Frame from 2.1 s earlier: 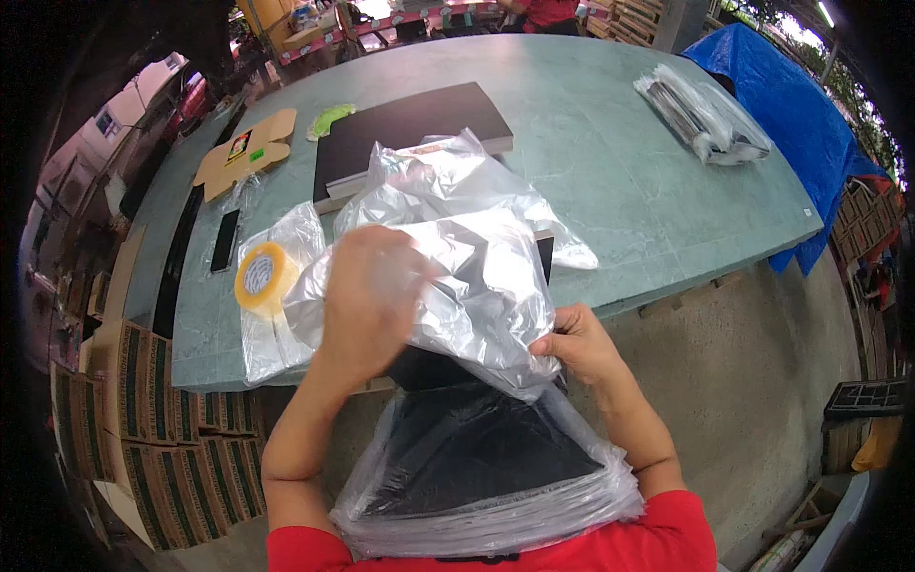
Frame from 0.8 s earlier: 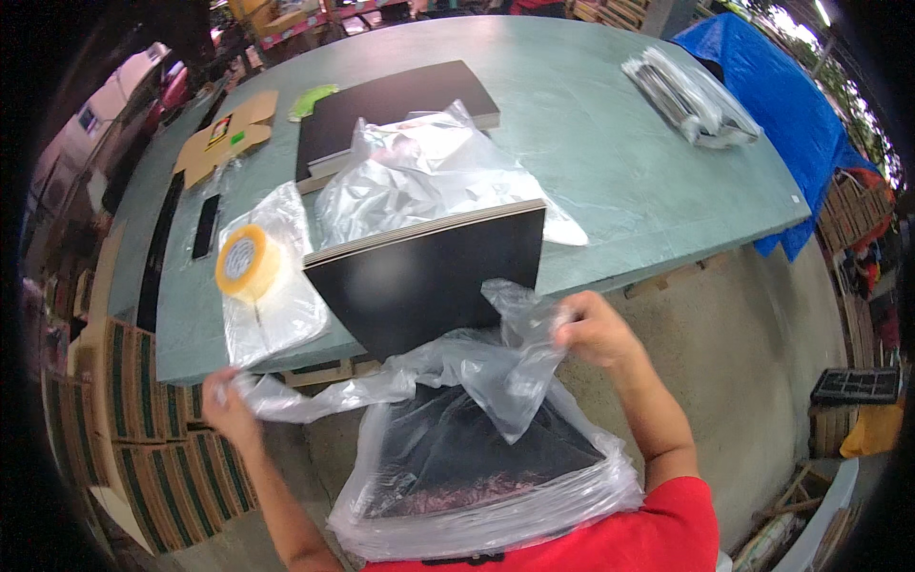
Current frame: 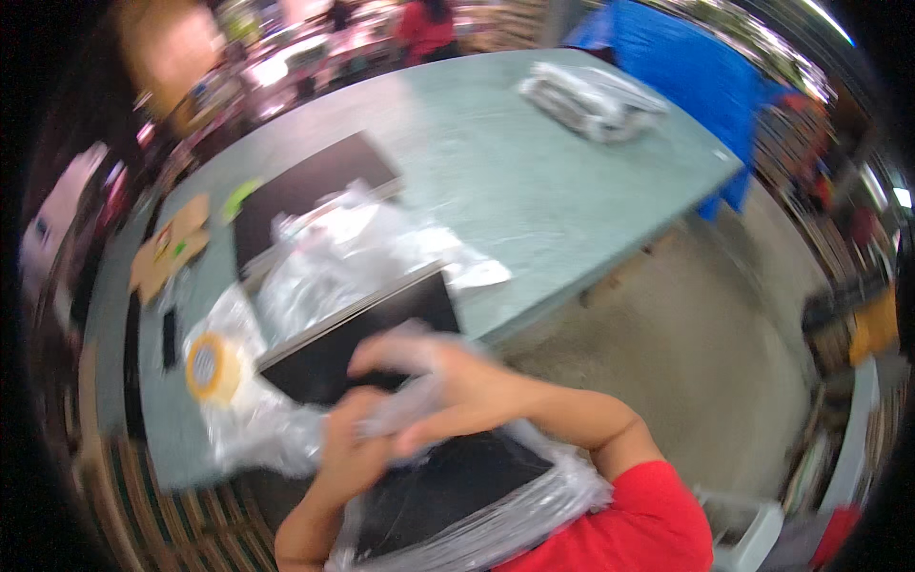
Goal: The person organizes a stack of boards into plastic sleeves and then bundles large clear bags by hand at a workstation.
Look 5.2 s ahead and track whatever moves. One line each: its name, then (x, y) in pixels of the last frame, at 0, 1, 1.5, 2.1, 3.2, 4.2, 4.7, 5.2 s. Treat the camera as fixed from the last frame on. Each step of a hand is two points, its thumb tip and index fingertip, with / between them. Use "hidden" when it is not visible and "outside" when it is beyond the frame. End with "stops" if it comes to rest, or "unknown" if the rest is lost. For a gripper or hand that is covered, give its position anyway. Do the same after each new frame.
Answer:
bunch of clear plastic bags: (350, 415) (410, 388) (323, 392) (371, 402) (344, 473) (420, 443) (393, 403) (410, 405)
black and white board: (357, 336) (357, 336) (357, 336) (380, 386) (429, 473) (436, 492) stops
left hand: (403, 430)/(393, 418) (375, 499)/(359, 485) (217, 404)/(198, 391) (247, 436)/(256, 406) (432, 555)/(448, 541) (402, 398)/(400, 388) (299, 368)/(284, 371) (350, 379)/(340, 379)
right hand: (393, 404)/(391, 382) (457, 351)/(441, 330) (409, 356)/(386, 322) (467, 346)/(442, 330) (486, 502)/(456, 502) (422, 395)/(416, 379) (482, 460)/(454, 431) (451, 400)/(439, 391)

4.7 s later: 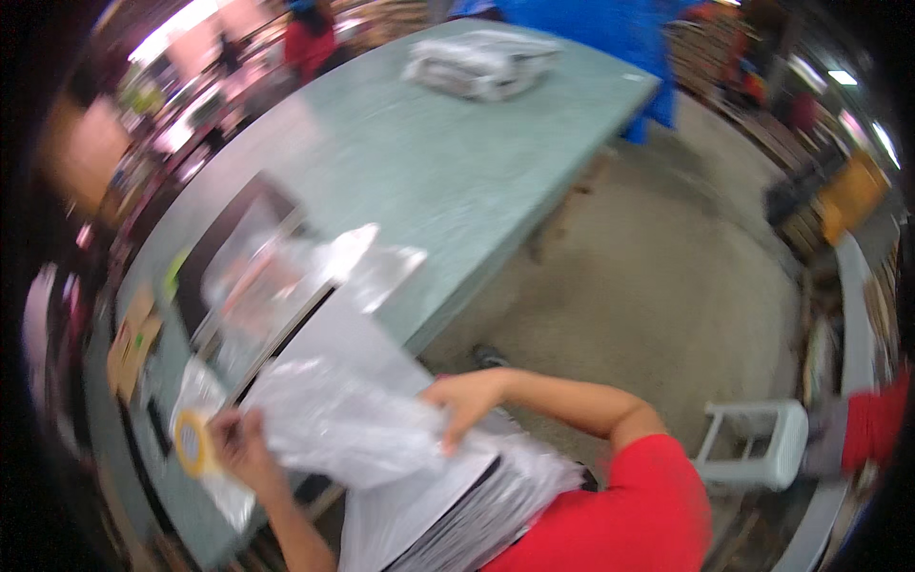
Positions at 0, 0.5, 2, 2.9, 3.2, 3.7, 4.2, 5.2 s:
bunch of clear plastic bags: (343, 422) (354, 421) (360, 425) (271, 500) (293, 473) (343, 446) (268, 445) (303, 543)
black and white board: (336, 350) (336, 350) (336, 350) (336, 350) (336, 350) (336, 350) (305, 399) (372, 484)
left hand: (252, 413)/(240, 419) (296, 411)/(287, 413) (296, 507)/(295, 505) (386, 477)/(367, 462) (307, 451)/(310, 448) (365, 505)/(362, 501) (217, 473)/(199, 456) (349, 557)/(355, 547)
right hand: (446, 456)/(416, 433) (388, 408)/(381, 401) (394, 335)/(398, 349) (314, 438)/(299, 407) (357, 430)/(351, 442) (459, 400)/(441, 384) (393, 338)/(330, 319) (467, 397)/(475, 389)

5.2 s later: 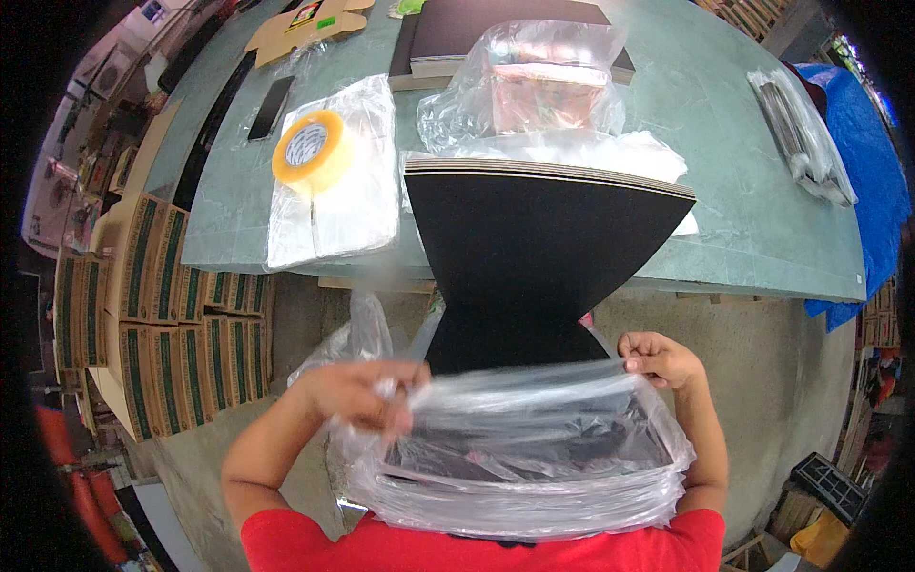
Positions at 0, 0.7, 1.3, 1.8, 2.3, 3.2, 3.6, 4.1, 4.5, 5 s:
bunch of clear plastic bags: (357, 365) (414, 341) (479, 320) (514, 314) (529, 315) (489, 295) (541, 311) (551, 366) (464, 307) (507, 254)
black and white board: (518, 379) (530, 383) (562, 437) stops
black and white board: (532, 240) (532, 240) (532, 240) (532, 240) (532, 240) (532, 240) (532, 240) (532, 240) (532, 240) (555, 238)
left hand: (405, 425)/(411, 411) (501, 450)/(505, 428) (403, 152)/(425, 185) (531, 296)/(512, 294) (538, 315)/(524, 301) (401, 243)/(393, 249) (566, 329)/(556, 317) (481, 369)/(503, 359) (421, 359)/(416, 355) (370, 236)/(406, 168)
right hand: (627, 368)/(633, 366) (627, 452)/(581, 448) (563, 337)/(558, 324) (616, 316)/(626, 296) (559, 371)/(581, 352) (669, 293)/(660, 304) (618, 326)/(606, 297) (596, 433)/(585, 420) (622, 345)/(623, 325) (685, 255)/(688, 204)

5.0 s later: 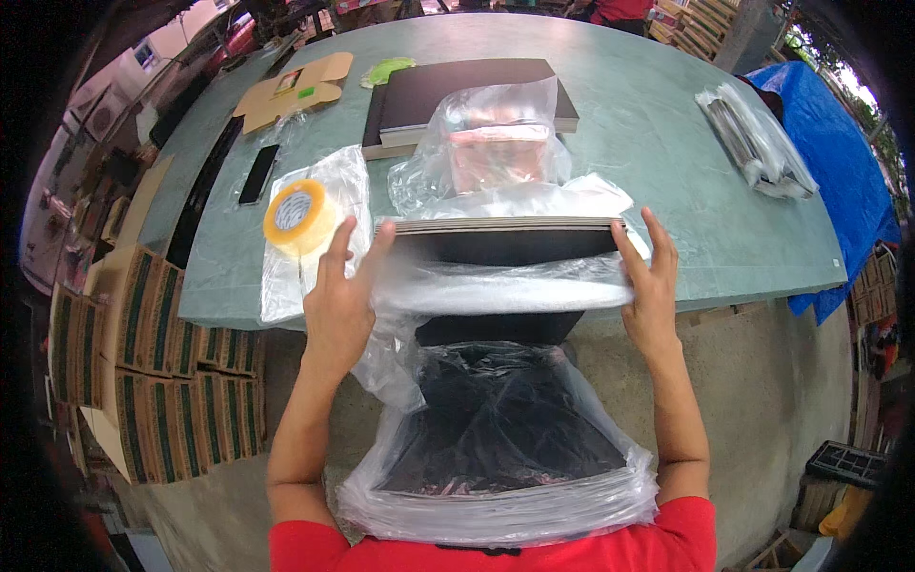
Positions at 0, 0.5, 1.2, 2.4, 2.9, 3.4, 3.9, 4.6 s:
bunch of clear plastic bags: (465, 297) (469, 372) hidden (461, 319) (507, 336) (491, 349) (493, 334) (494, 340)
black and white board: (500, 279) (499, 373) (501, 350) (512, 431) stops
left hand: (351, 290)/(377, 232) (359, 370)/(367, 344) (423, 361)/(421, 362) (416, 301)/(430, 289) (495, 340)/(493, 327) (459, 305)/(469, 293) (439, 283)/(434, 264) (500, 388)/(488, 380)
right hand: (630, 279)/(621, 233) (631, 368)/(622, 347) (559, 338)/(565, 335) (551, 336)/(547, 322) (516, 375)/(506, 311) (542, 387)/(524, 365) (551, 344)/(546, 344) (575, 350)/(569, 327)

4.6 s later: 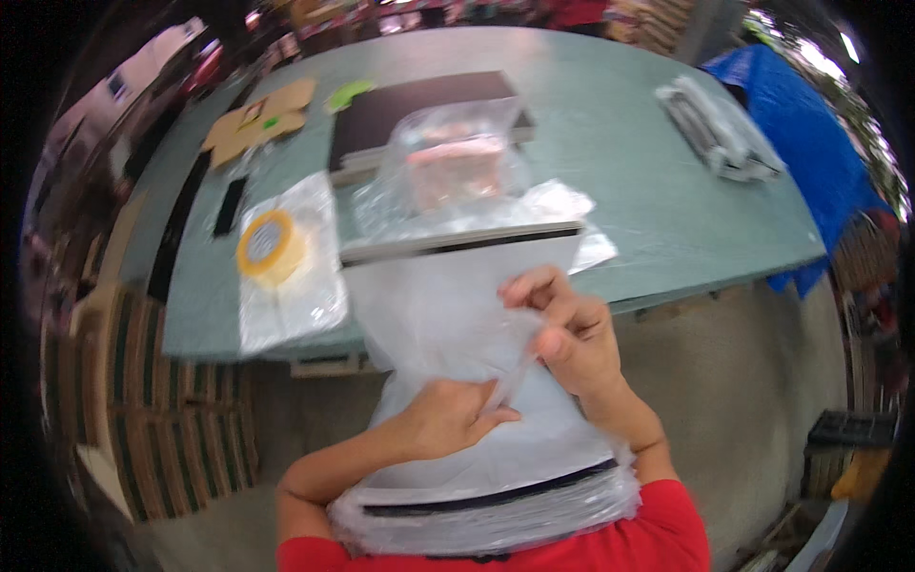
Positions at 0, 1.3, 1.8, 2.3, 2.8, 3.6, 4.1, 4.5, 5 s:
bunch of clear plastic bags: (457, 350) (489, 337) (493, 290) (490, 343) (470, 388) (517, 392) stops
crumpled clear plastic bags: (446, 164) (446, 164) (446, 164) (446, 164) (446, 164) (460, 167) (419, 163) (320, 112) (433, 367)
black and white board: (457, 300) (457, 300) (478, 302) (485, 344) (464, 385) (500, 446) stops
left hand: (474, 398)/(462, 391) (376, 370)/(369, 350) (289, 289)/(286, 250) (293, 323)/(296, 296) (382, 365)/(381, 359) (469, 169)/(459, 164) (420, 100)/(423, 104) (260, 107)/(268, 100) (441, 405)/(435, 406)
right hand: (535, 352)/(528, 331) (534, 367)/(529, 341) (554, 276)/(546, 229) (581, 334)/(560, 308) (525, 336)/(529, 332) (699, 501)/(672, 498) (726, 491)/(725, 497) (568, 411)/(553, 400) (482, 430)/(476, 418)

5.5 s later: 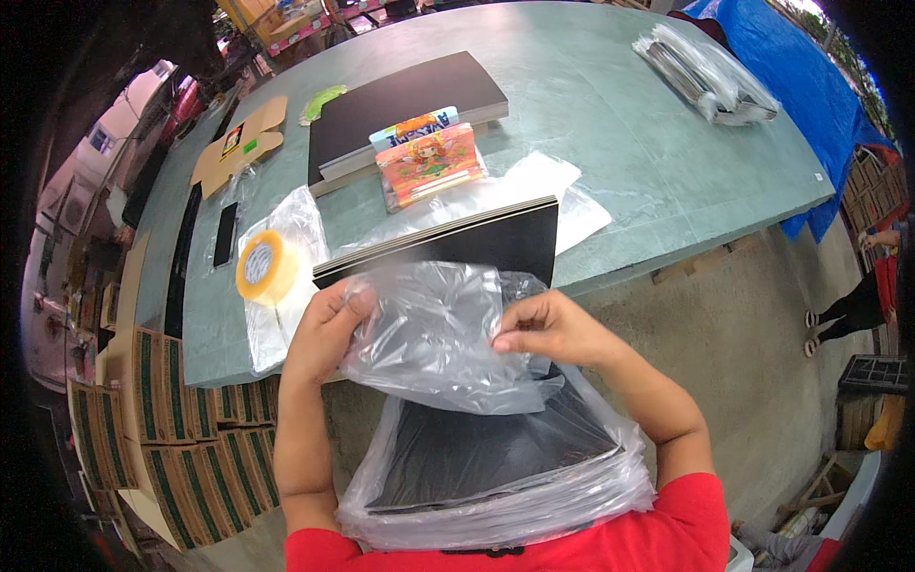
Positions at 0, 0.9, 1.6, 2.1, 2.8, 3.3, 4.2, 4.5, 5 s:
crumpled clear plastic bags: (443, 336) (509, 366) (463, 345) (340, 354) (376, 356) (304, 319) (437, 376) (448, 351) (305, 357)
left hand: (370, 297)/(382, 303) (448, 405)/(447, 401) (424, 336)/(416, 339) (453, 329)/(447, 333) (387, 312)/(369, 321) (302, 297)/(290, 292) (425, 450)/(429, 438) (438, 426)/(438, 413) (273, 324)/(262, 304)
right hand: (499, 350)/(494, 345) (565, 299)/(558, 313) (495, 266)/(505, 308) (465, 290)/(475, 322) (456, 294)/(460, 305) (478, 302)/(478, 314) (538, 381)/(522, 359) (550, 290)/(528, 254) (541, 297)/(504, 267)

